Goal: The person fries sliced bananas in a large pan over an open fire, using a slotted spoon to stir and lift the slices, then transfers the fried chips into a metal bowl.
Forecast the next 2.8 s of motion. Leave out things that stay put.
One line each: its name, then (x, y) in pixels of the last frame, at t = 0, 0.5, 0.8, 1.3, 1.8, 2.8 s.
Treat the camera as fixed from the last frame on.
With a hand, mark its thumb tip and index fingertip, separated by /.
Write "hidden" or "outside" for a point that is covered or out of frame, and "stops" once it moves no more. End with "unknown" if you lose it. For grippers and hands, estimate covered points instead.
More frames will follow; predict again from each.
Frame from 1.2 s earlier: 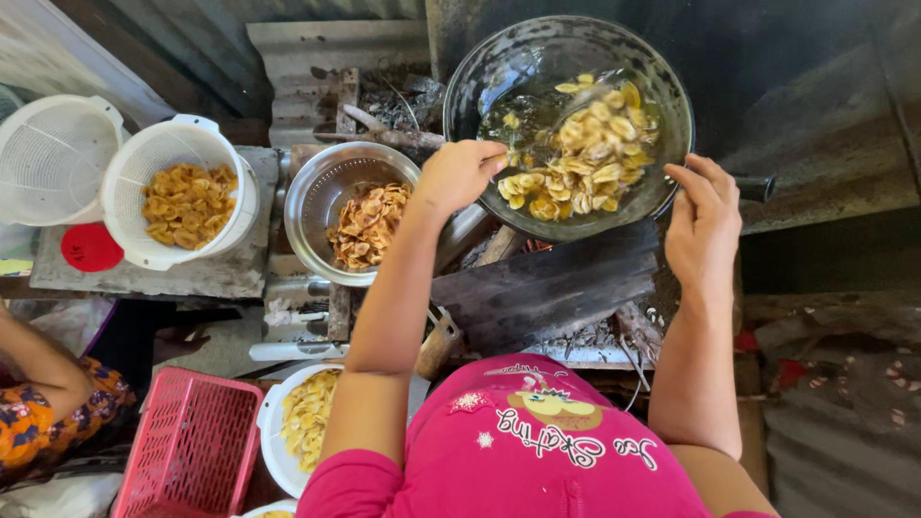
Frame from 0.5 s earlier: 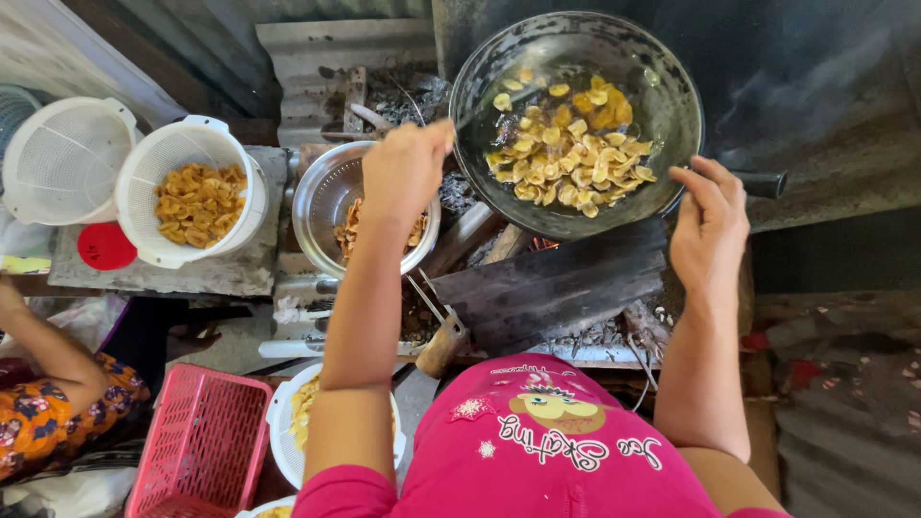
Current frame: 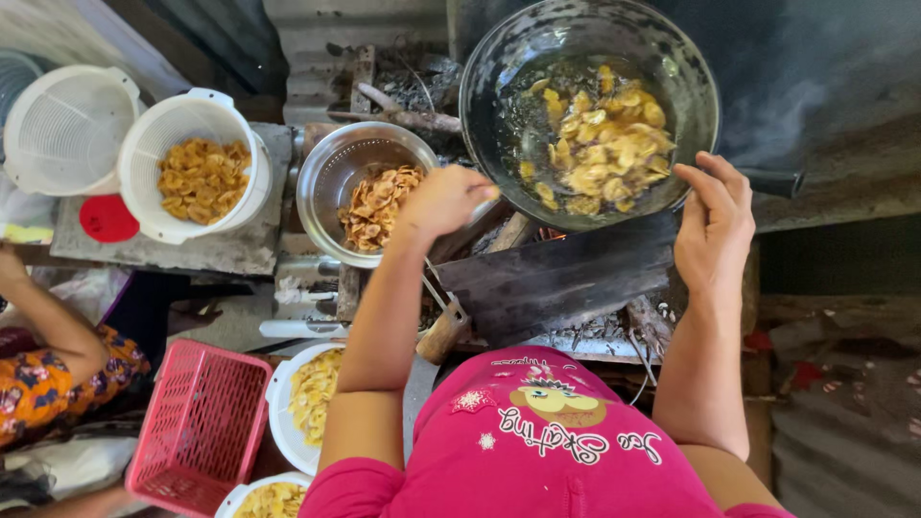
metal slotted spoon: (544, 176) (529, 93) (546, 147) (509, 63) (530, 117) (502, 72)
left hand: (492, 194)/(489, 195) (482, 159)/(484, 129) (505, 189)/(518, 169) (473, 102)/(473, 89) (466, 121)/(481, 121) (455, 139)/(463, 110)
right hand: (697, 191)/(683, 168) (699, 193)/(686, 167) (697, 200)/(687, 172) (711, 205)/(699, 176) (714, 202)/(703, 173) (704, 203)/(694, 173)

